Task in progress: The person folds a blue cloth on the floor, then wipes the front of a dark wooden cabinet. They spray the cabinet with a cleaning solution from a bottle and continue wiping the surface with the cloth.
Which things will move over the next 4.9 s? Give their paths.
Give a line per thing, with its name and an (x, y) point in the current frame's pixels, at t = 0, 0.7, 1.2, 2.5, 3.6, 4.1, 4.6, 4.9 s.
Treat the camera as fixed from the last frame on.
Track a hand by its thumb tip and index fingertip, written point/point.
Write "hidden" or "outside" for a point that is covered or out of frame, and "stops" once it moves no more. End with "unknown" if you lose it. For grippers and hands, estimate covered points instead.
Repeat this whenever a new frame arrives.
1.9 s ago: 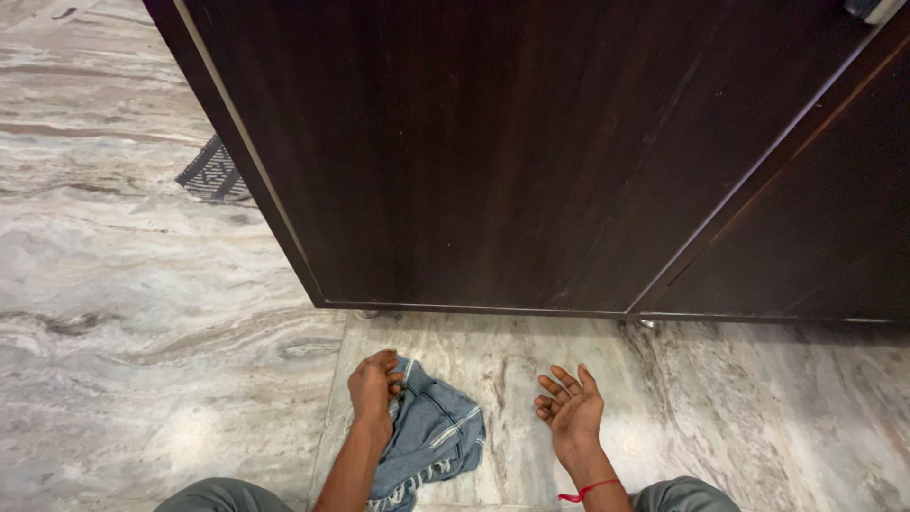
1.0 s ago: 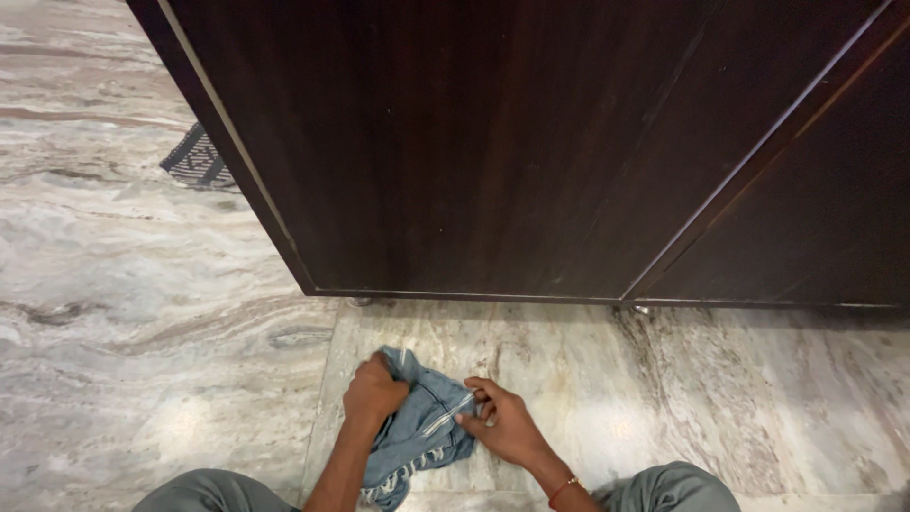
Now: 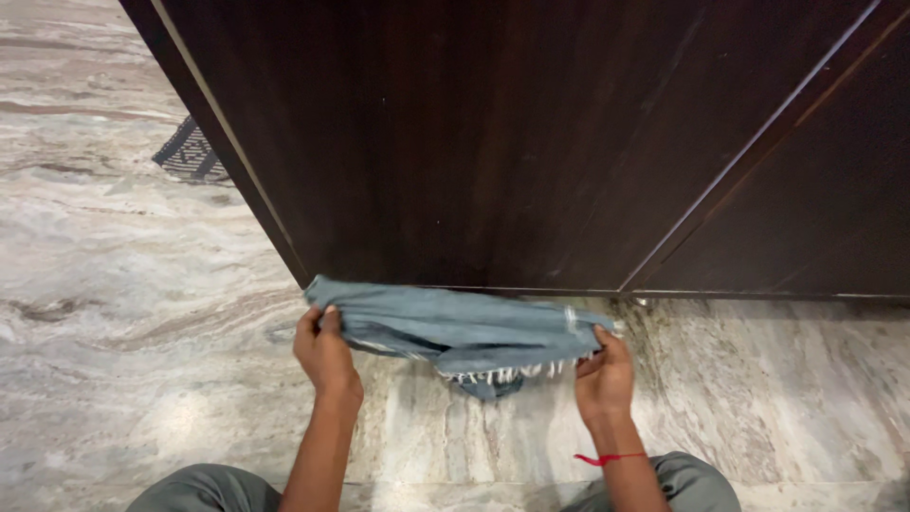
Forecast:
blue cloth with white stripes: (462, 331) (483, 356) (452, 356) (424, 374) (455, 363) (460, 346) (474, 361) (474, 311)
left hand: (332, 309)/(329, 302) (474, 381)/(482, 345) (378, 310)/(370, 301) (350, 333)/(327, 311) (367, 383)/(338, 329) (299, 312)/(283, 296) (299, 305)/(298, 300) (267, 277)/(248, 273)
right hand: (601, 328)/(601, 328) (492, 378)/(519, 325) (565, 362)/(561, 342) (522, 346)/(561, 330) (547, 366)/(565, 376) (665, 322)/(653, 320) (629, 316)/(635, 305) (669, 306)/(678, 286)

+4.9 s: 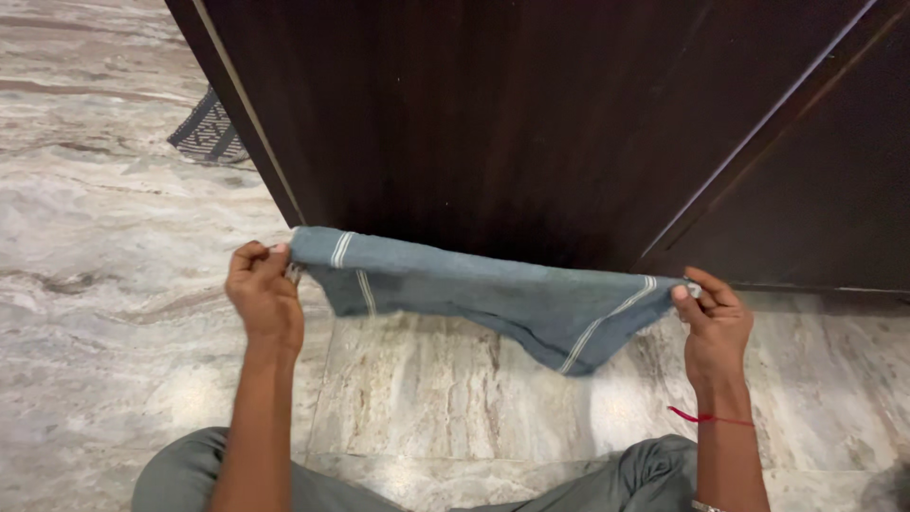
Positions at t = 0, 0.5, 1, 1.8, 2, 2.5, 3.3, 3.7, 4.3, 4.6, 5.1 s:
blue cloth with white stripes: (483, 289) (478, 366) (476, 381) (480, 338) (480, 337) (460, 356) (484, 368) (512, 350) (489, 368) (487, 356) (523, 343)
left hand: (285, 249)/(268, 245) (329, 362)/(322, 371) (369, 358)/(336, 380) (425, 343)/(422, 317) (489, 414)/(477, 407) (464, 399)/(460, 403) (466, 335)/(490, 327) (441, 341)/(441, 319) (465, 331)/(477, 312) (444, 317)/(452, 286) (441, 315)/(425, 279)
right hand: (676, 291)/(685, 272) (630, 386)/(625, 369) (578, 358)/(609, 359) (541, 367)/(546, 364) (499, 406)/(498, 380) (481, 377)/(481, 378) (532, 296)/(483, 324) (565, 327)/(566, 296) (518, 330)/(489, 352) (551, 338)/(519, 327) (588, 307)/(610, 283)

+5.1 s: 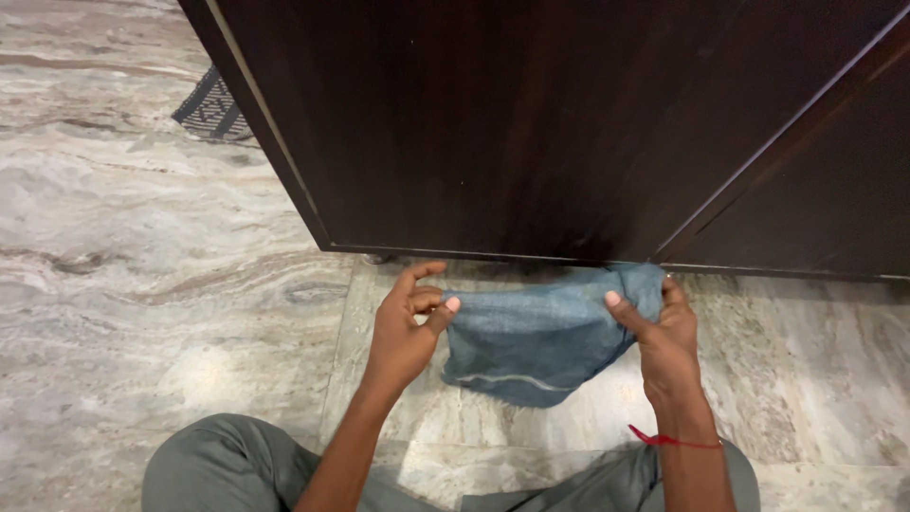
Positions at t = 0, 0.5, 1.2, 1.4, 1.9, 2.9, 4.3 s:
blue cloth with white stripes: (543, 333) (554, 328) (504, 368) (508, 370) (505, 358) (497, 330) (520, 340)
left hand: (457, 303)/(441, 266) (456, 290)/(448, 255) (451, 335)/(414, 293) (456, 354)/(429, 357) (428, 357)/(414, 336) (437, 337)/(426, 355) (461, 355)/(457, 363)
right hand: (612, 296)/(636, 271) (633, 318)/(697, 249) (561, 344)/(584, 315) (561, 361)/(587, 335) (565, 352)/(579, 306) (537, 386)/(542, 334) (484, 420)/(483, 356)

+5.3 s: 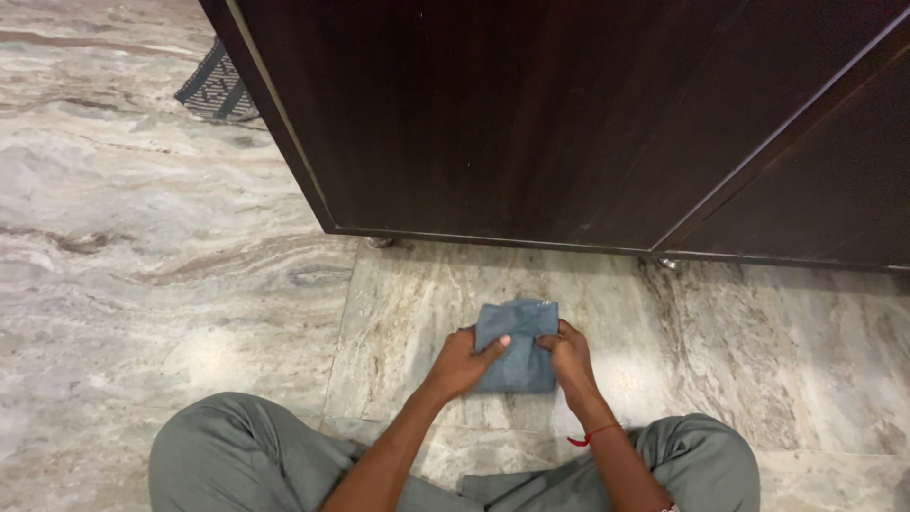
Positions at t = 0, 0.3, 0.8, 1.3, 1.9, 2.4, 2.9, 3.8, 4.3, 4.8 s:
blue cloth with white stripes: (516, 347) (504, 358) (495, 359) (495, 355) (529, 340) (548, 318) (550, 281) (561, 275) (568, 204) outside
left hand: (506, 341)/(497, 345) (483, 335)/(467, 362) (470, 331)/(459, 338) (467, 326)/(449, 329) (447, 294)/(431, 290) (485, 312)/(490, 294) (522, 269)/(486, 223) (519, 247)/(512, 205) (550, 293)/(556, 226) outside
right hand: (539, 336)/(528, 324) (525, 319)/(525, 350) (512, 317)/(518, 323) (519, 320)/(535, 333) (550, 322)/(537, 315) (543, 327)/(597, 281) (666, 308)/(588, 260) (603, 259)/(552, 221) (632, 166)/(574, 122) outside

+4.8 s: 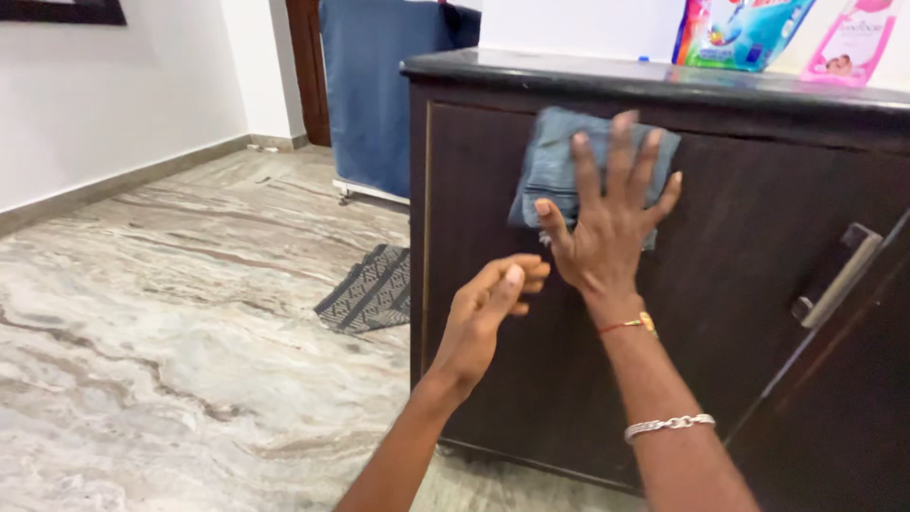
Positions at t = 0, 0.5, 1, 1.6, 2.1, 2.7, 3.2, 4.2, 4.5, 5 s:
blue cloth with white stripes: (590, 171) (600, 173) (456, 129) (604, 144) (477, 128) (513, 131) (533, 135) (861, 172) (826, 176) (472, 127)
left hand: (513, 269)/(539, 261) (456, 178)/(404, 125) (392, 60)/(411, 39) (392, 54)/(419, 39) (401, 48)/(434, 57) (400, 83)/(420, 46) (380, 66)/(422, 58) (384, 66)/(421, 53) (378, 72)/(413, 54) (409, 63)/(415, 50)
right hand: (539, 200)/(577, 132) (568, 186)/(582, 137) (430, 154)/(407, 109) (582, 156)/(562, 122) (456, 142)/(430, 104) (510, 152)/(475, 112) (526, 153)/(486, 121) (859, 170)/(831, 155) (806, 171)/(777, 153) (428, 143)/(428, 126)

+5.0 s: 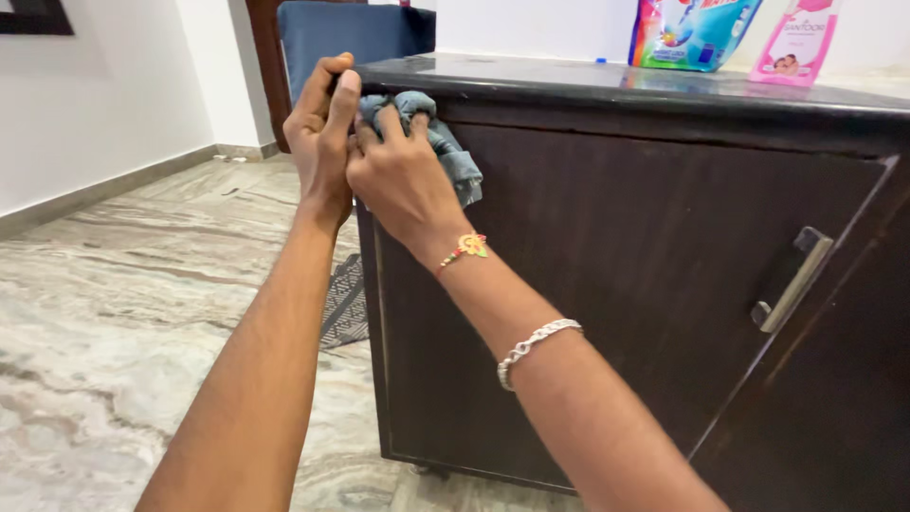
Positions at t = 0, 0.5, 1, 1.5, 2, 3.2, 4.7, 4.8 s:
blue cloth with white stripes: (419, 142) (546, 160) (778, 178) (898, 206) (837, 233) (787, 323) (706, 437) (693, 446)
left hand: (345, 78)/(353, 64) (345, 79)/(356, 64) (337, 73)/(354, 60) (344, 80)/(357, 61) (337, 81)/(345, 57) (367, 100)/(353, 64) (415, 158)/(346, 85) (427, 196)/(335, 128)
right hand: (373, 160)/(374, 143) (541, 172)/(509, 156) (778, 168)/(771, 164) outside (867, 226)/(867, 212) (809, 318)/(806, 305) (732, 427)/(742, 419) (726, 434)/(737, 428)

